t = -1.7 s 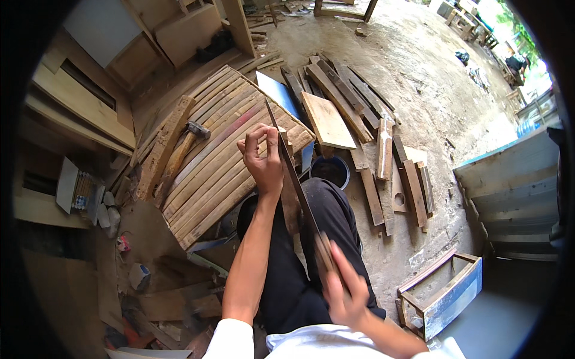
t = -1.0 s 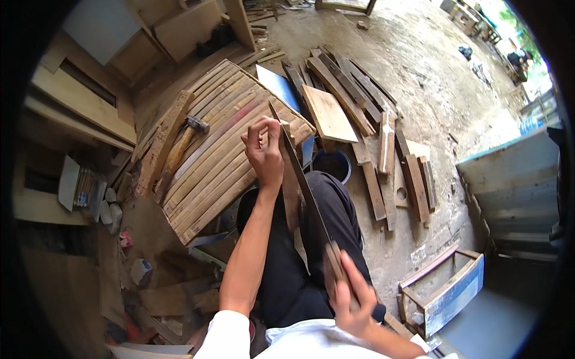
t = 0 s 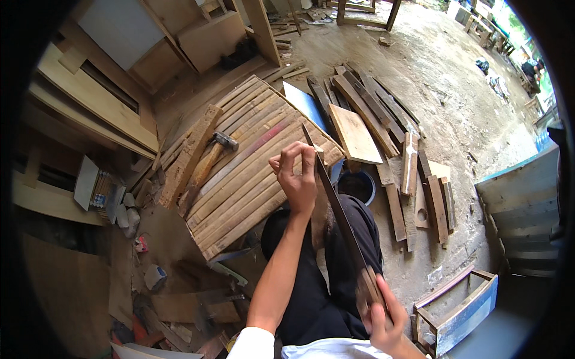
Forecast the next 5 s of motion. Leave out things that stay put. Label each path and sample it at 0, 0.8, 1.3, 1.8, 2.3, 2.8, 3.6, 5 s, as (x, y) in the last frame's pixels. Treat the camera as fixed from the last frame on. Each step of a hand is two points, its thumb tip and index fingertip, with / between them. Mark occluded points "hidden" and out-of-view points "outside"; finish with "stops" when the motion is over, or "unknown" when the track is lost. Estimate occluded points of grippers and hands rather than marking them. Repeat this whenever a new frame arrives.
hand saw with wooden handle: (342, 224) (312, 140) (317, 148) (333, 194) (343, 236) (343, 239) (308, 132) (343, 248)
right hand: (370, 296)/(372, 266) (333, 188)/(335, 163) (345, 205)/(346, 178) (359, 256)/(360, 227) (368, 301)/(370, 269) (365, 315)/(370, 284) (329, 168)/(330, 151) (362, 309)/(368, 279)

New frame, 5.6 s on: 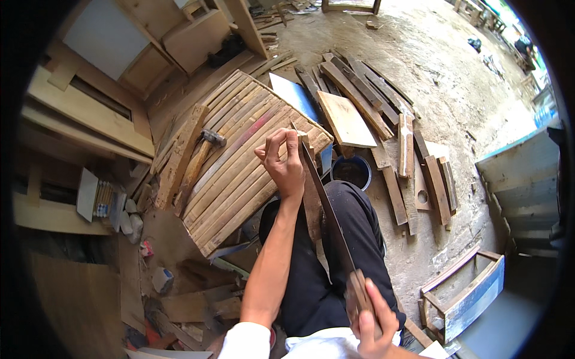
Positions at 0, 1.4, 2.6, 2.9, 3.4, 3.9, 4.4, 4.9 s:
hand saw with wooden handle: (332, 222) (310, 153) (281, 123) (289, 135) (313, 194) (399, 170) (354, 178) (358, 168)
brown wooden batten with slotted end: (311, 197) (312, 203) (305, 190) (308, 194) (333, 225) (351, 237) (360, 273) (298, 215)
left hand: (291, 134)/(292, 135) (297, 131)/(295, 133) (277, 144)/(277, 140) (283, 159)/(299, 157) (308, 210)/(324, 193) (322, 255)/(331, 183) (369, 305)/(353, 276) (311, 205)/(278, 187)
right hand: (363, 305)/(365, 273) (343, 213)/(341, 188) (305, 173)/(307, 145) (324, 208)/(323, 175) (384, 282)/(385, 231) (381, 270)/(396, 242) (365, 267)/(369, 242) (388, 246)/(396, 205)

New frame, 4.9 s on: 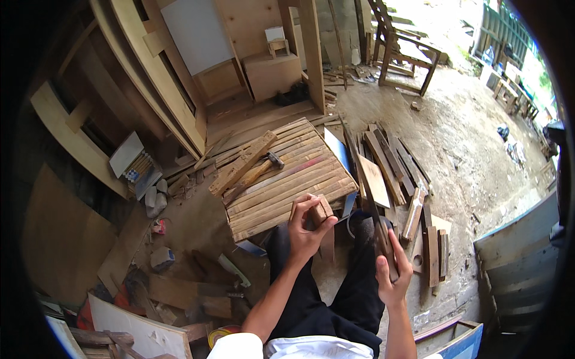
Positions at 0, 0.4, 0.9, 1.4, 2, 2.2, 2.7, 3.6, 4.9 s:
hand saw with wooden handle: (371, 202) (347, 236) (343, 225) (337, 222) (334, 226) (332, 233) (329, 218) (322, 170) (327, 197)
left hand: (335, 220)/(318, 202) (324, 193)/(316, 185) (325, 182)/(319, 182) (308, 173)/(315, 182) (317, 187)/(314, 183) (317, 188)/(314, 190) stops
right hand: (379, 258)/(390, 233) (363, 288)/(367, 269) (357, 280)/(362, 260) (354, 278)/(358, 257) (345, 280)/(351, 261) (340, 292)/(347, 271) (337, 276)/(345, 256) (331, 214)/(336, 197) (333, 256)/(340, 237)

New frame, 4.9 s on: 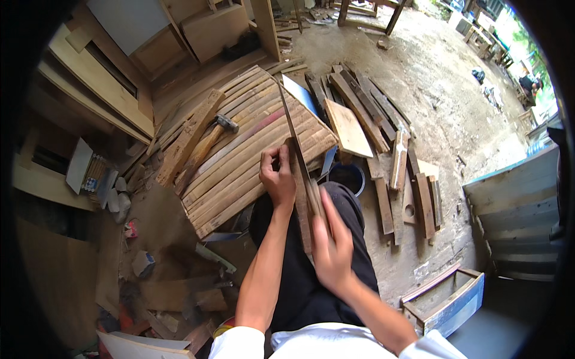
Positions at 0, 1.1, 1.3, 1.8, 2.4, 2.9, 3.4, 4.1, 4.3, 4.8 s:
hand saw with wooden handle: (300, 162) (315, 206) (316, 194) (320, 178) (317, 174) (310, 167) (306, 169) (334, 217) (297, 144) (320, 170)
brown wooden batten with slotted end: (301, 202) (308, 203) (311, 204) (314, 204) (314, 205) (310, 199) (305, 194) (308, 199) (308, 203) (317, 197)
left hand: (282, 147)/(283, 151) (289, 150)/(287, 153) (293, 152)/(291, 154) (294, 152)/(292, 155) (300, 167)/(298, 164) (286, 157)/(293, 150) (281, 157)/(284, 150) (295, 168)/(293, 169) (293, 164)/(290, 166) (304, 162)/(301, 165)
right hand: (322, 238)/(327, 210) (338, 271)/(343, 242) (337, 269)/(344, 240) (347, 223)/(348, 195) (339, 238)/(343, 209) (332, 232)/(335, 201) (338, 228)/(340, 201) (370, 283)/(374, 256) (328, 206)/(328, 179) (344, 236)/(348, 210)

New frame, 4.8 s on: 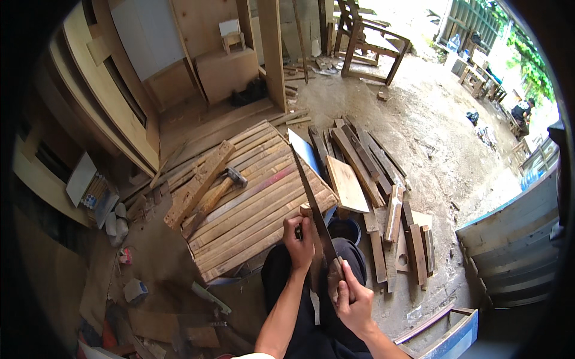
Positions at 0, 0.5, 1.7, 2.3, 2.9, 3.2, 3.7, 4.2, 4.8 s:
hand saw with wooden handle: (322, 229) (301, 229) (311, 212) (308, 206) (307, 194) (331, 261) (329, 270) (325, 255) (327, 285)
brown wooden batten with slotted end: (316, 251) (301, 254) (309, 242) (313, 248) (314, 244) (311, 251) (308, 253) (307, 254) (308, 259)
left hand: (306, 219)/(304, 221) (287, 223)/(283, 225) (303, 224)/(299, 224) (302, 220)/(298, 221) (302, 218)/(300, 219) (304, 219)/(302, 220) (298, 219)/(296, 221) (298, 218)/(296, 220) (295, 215)/(295, 215)
right hand: (341, 287)/(345, 264) (325, 280)/(327, 258) (331, 276)/(335, 253) (333, 264)/(336, 242) (328, 243)/(331, 224) (353, 307)/(355, 281) (346, 326)/(354, 303) (343, 313)/(349, 290) (346, 344)/(352, 322)

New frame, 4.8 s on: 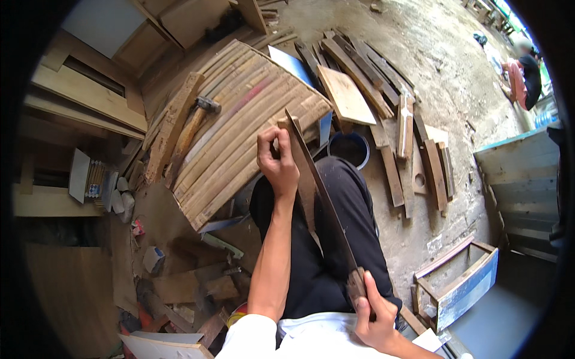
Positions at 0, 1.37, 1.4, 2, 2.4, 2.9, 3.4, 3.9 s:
hand saw with wooden handle: (328, 215) (293, 115) (296, 124) (306, 156) (283, 95) (263, 99) (248, 119) (263, 105)
brown wooden batten with slotted end: (305, 184) (304, 185) (306, 185) (306, 184) (306, 187) (298, 170) (298, 182) (296, 177)
left hand: (280, 132)/(281, 133) (283, 130)/(284, 133) (284, 130)/(285, 134) (283, 128)/(284, 132) (284, 128)/(285, 130) (276, 133)/(269, 122) (276, 156)/(258, 143) (274, 148)/(273, 147)
right hand: (357, 293)/(362, 265) (323, 190)/(327, 159) (325, 195)/(329, 165) (333, 233)/(336, 204) (309, 133)/(312, 109) (298, 148)/(296, 117) (303, 169)/(296, 137) (301, 155)/(298, 127)

